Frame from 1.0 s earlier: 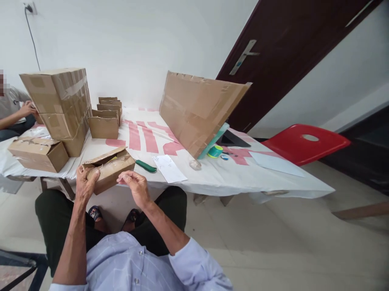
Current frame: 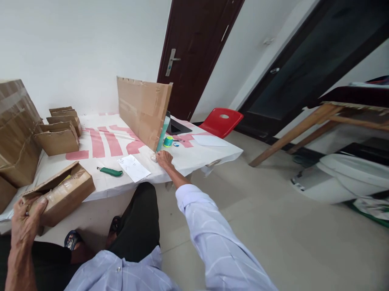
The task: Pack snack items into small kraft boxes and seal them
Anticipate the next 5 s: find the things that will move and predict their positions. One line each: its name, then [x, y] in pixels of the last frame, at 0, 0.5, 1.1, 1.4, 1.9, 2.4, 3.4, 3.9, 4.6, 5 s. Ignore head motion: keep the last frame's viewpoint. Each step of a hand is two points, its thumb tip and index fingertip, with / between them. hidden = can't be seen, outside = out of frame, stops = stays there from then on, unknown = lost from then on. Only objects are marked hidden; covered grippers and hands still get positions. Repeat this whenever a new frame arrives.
small kraft box with notched flaps: [62, 193] [61, 194] [60, 194] [60, 197] [63, 201] [63, 208] [65, 193] [53, 182] [47, 179] [47, 179]
yellow snack box: [50, 201] [50, 201] [50, 201] [50, 201] [50, 201] [50, 201] [37, 169] [66, 175] [46, 203] [35, 197]
left hand: [44, 200]/[41, 199] [44, 200]/[42, 198] [44, 201]/[42, 198] [45, 203]/[43, 199] [55, 217]/[47, 197] [56, 219]/[51, 196] [54, 206]/[41, 177] [42, 188]/[31, 176] [50, 206]/[46, 195] [29, 205]/[33, 195]
right hand: [158, 155]/[156, 156] [156, 157]/[154, 156] [152, 160]/[156, 153] [153, 156]/[155, 153] [84, 197]/[79, 183] [88, 213]/[92, 211] [75, 168]/[75, 154] [90, 163]/[91, 154] [84, 198]/[85, 181] [80, 178]/[79, 161]

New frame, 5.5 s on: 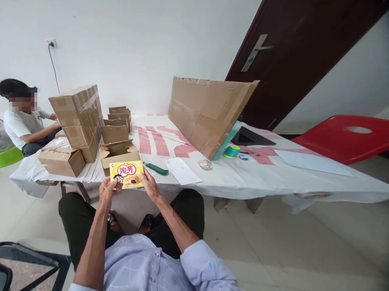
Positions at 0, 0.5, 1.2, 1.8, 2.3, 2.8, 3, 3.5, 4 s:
small kraft box with notched flaps: [120, 155] [120, 155] [120, 155] [119, 157] [119, 165] [116, 169] [116, 168] [112, 153] [117, 143]
yellow snack box: [127, 175] [126, 169] [129, 169] [155, 160] [164, 155] [151, 149] [142, 149] [123, 137] hidden
left hand: [119, 178]/[114, 177] [116, 175]/[113, 173] [116, 175]/[114, 170] [106, 167]/[109, 159] [102, 169]/[103, 167] [99, 174]/[98, 170] [100, 175]/[98, 172] [96, 162]/[94, 159] [104, 152]/[96, 149]
right hand: [139, 173]/[137, 164] [140, 168]/[138, 158] [142, 175]/[139, 166] [165, 169]/[164, 163] [170, 164]/[172, 164] [154, 158]/[161, 156] [146, 158]/[152, 155] [127, 145]/[131, 141] [140, 157]/[139, 155]

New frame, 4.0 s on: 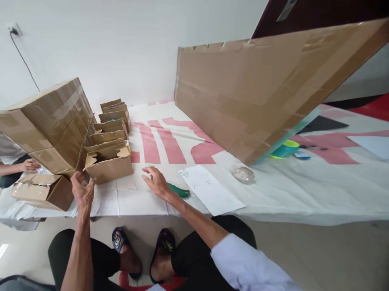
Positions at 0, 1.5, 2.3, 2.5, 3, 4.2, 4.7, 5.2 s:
small kraft box with notched flaps: [109, 164] [113, 145] [109, 137] stops
left hand: [95, 177]/[83, 174] [120, 154]/[119, 161] unknown
right hand: [143, 175]/[142, 171] [155, 189]/[153, 189] [157, 187]/[154, 188] [159, 186]/[156, 183] [161, 181]/[157, 179] [145, 235]/[141, 229] [143, 232]/[139, 224] [144, 235]/[139, 232]

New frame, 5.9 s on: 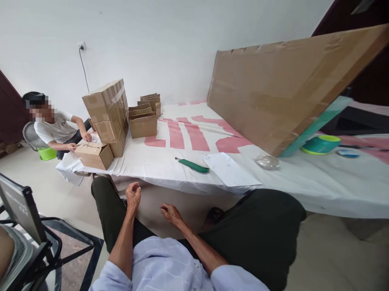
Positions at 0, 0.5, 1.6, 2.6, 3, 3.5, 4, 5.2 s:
small taped kraft box: [94, 154] [96, 154] hidden [148, 164] [149, 164] [153, 164] stops
green utility knife: [193, 166] [193, 166] [193, 166] [193, 166] [189, 163] [185, 159] hidden hidden
left hand: [140, 187]/[139, 184] [104, 158]/[91, 150] unknown
right hand: [162, 210]/[159, 212] [160, 211]/[156, 212] [159, 204]/[155, 203] [168, 160]/[169, 153] [188, 164]/[190, 162] [184, 154]/[181, 151] [168, 158]/[165, 160] [173, 160]/[174, 163]

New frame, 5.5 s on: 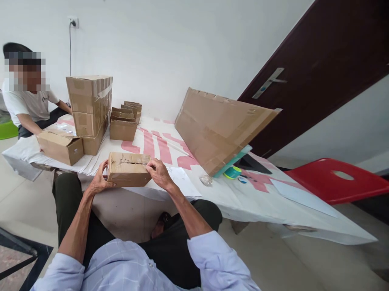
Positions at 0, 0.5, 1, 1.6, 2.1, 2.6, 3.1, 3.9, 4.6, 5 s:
left hand: [116, 185]/[109, 160] [115, 184]/[109, 160] [115, 182]/[110, 159] [116, 182]/[110, 159] [116, 183]/[110, 159] [120, 186]/[111, 161] [126, 187]/[115, 161] [135, 188]/[123, 161] stops
right hand: [147, 167]/[149, 170] [155, 165]/[155, 168] [145, 193]/[148, 196] [148, 196]/[148, 196] [147, 195]/[144, 195] [148, 196]/[145, 198] [141, 177]/[134, 175] [128, 168]/[127, 169] stops

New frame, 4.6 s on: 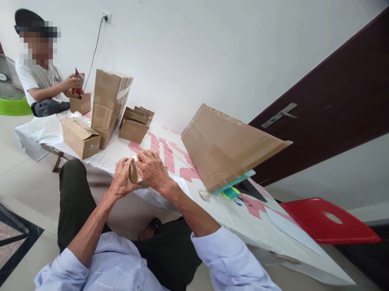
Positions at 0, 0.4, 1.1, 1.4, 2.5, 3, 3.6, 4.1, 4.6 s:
left hand: [141, 186]/[135, 158] [141, 186]/[135, 158] [145, 187]/[137, 159] [145, 186]/[138, 159] [146, 187]/[139, 160] stops
right hand: [139, 165]/[136, 166] [137, 166]/[136, 166] [139, 167]/[136, 166] [140, 167]/[137, 165] [143, 166]/[139, 166] [143, 166]/[140, 166] [148, 167]/[143, 167] stops

